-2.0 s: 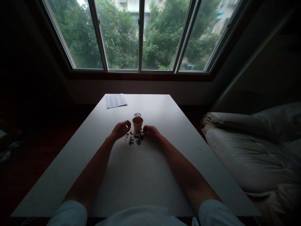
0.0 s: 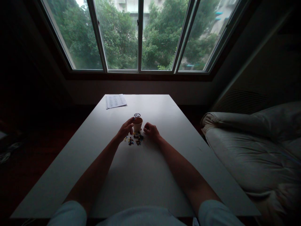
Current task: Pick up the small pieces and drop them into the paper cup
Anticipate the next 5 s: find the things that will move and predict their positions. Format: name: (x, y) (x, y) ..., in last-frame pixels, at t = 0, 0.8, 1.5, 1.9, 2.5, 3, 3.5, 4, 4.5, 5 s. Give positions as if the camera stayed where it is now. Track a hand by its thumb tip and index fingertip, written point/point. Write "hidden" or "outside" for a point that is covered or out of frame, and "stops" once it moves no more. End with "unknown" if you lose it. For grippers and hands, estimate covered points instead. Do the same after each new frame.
small plastic piece: (144, 129) (148, 123) hidden hidden hidden hidden hidden hidden hidden hidden
small plastic piece: hidden hidden hidden hidden hidden (128, 133) (131, 129) (135, 124) (136, 122) hidden
left hand: (134, 124)/(134, 117) (129, 123)/(131, 121) (128, 136)/(129, 136) (128, 137)/(128, 136) (127, 137)/(127, 135) (128, 133)/(128, 132) (131, 130)/(131, 129) (136, 125)/(136, 125) (134, 123)/(135, 122) (134, 124)/(136, 118)
right hand: (145, 129)/(145, 129) (150, 123)/(148, 121) (144, 124)/(141, 120) (148, 124)/(145, 123) (146, 135)/(142, 136) (144, 136)/(141, 136) (144, 136)/(142, 136) (143, 133)/(143, 132) stops

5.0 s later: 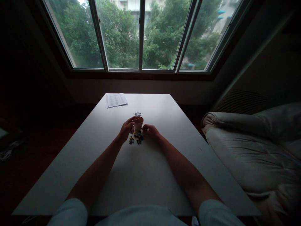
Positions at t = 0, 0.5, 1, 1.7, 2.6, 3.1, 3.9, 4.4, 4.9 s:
small plastic piece: hidden hidden (143, 129) (147, 123) (142, 118) hidden hidden hidden hidden
left hand: (135, 123)/(136, 117) (132, 123)/(134, 121) (136, 132)/(138, 131) (137, 134)/(139, 133) (137, 134)/(139, 134) (137, 135)/(140, 134) (136, 135)/(139, 134) (136, 134)/(138, 133) (139, 136)/(140, 134)
right hand: (145, 132)/(143, 131) (143, 133)/(141, 132) (145, 131)/(143, 131) (149, 123)/(148, 122) (145, 120)/(142, 118) (144, 119)/(142, 118) (152, 122)/(150, 121) (151, 124)/(149, 123) (150, 124)/(148, 124)

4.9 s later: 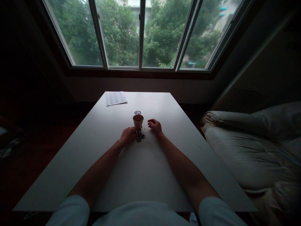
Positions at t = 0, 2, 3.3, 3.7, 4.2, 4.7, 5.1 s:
small plastic piece: hidden (141, 132) (137, 121) (137, 119) hidden hidden hidden
left hand: (138, 134)/(139, 132) (141, 134)/(142, 133) (137, 123)/(137, 122) (136, 122)/(137, 117) (136, 120)/(137, 116) (132, 137)/(134, 139) (132, 140)/(134, 140)

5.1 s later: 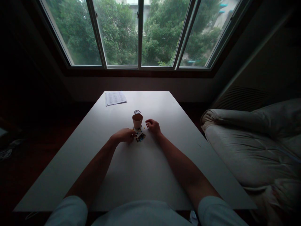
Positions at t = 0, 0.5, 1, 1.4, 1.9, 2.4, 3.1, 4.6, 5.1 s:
small plastic piece: hidden hidden (136, 135) (139, 130) (138, 122) (136, 119) hidden hidden hidden
small plastic piece: hidden hidden hidden hidden hidden hidden hidden (140, 125) (136, 120)
left hand: (131, 139)/(133, 139) (132, 138)/(133, 139) (134, 139)/(134, 140) (136, 135)/(138, 134) (137, 124)/(138, 124) (135, 121)/(136, 119) (139, 135)/(139, 134) (138, 129)/(138, 128) (135, 122)/(137, 121)

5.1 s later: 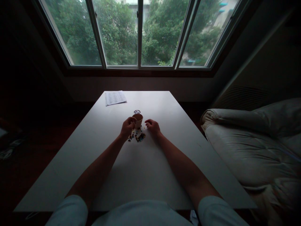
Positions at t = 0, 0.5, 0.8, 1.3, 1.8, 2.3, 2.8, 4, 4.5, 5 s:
small plastic piece: hidden hidden hidden hidden hidden hidden hidden (137, 132) (138, 124) (138, 118)
left hand: (135, 122)/(137, 121) (134, 125)/(137, 116) (133, 124)/(135, 123) (128, 137)/(130, 137) (128, 140)/(131, 140) (129, 140)/(130, 140) (129, 139)/(130, 140) (134, 137)/(134, 139) (135, 126)/(138, 127) (133, 122)/(137, 116)
right hand: (147, 124)/(145, 123) (148, 124)/(145, 123) (145, 129)/(144, 129) (142, 131)/(142, 130) (144, 129)/(142, 128) (145, 126)/(145, 125) (148, 120)/(147, 118) (149, 119)/(148, 118) (148, 121)/(147, 121) (148, 122)/(146, 121)

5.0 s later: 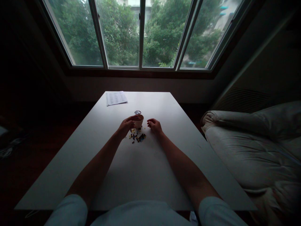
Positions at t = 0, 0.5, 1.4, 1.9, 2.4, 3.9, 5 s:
small plastic piece: hidden hidden hidden hidden hidden (144, 131) (141, 117)

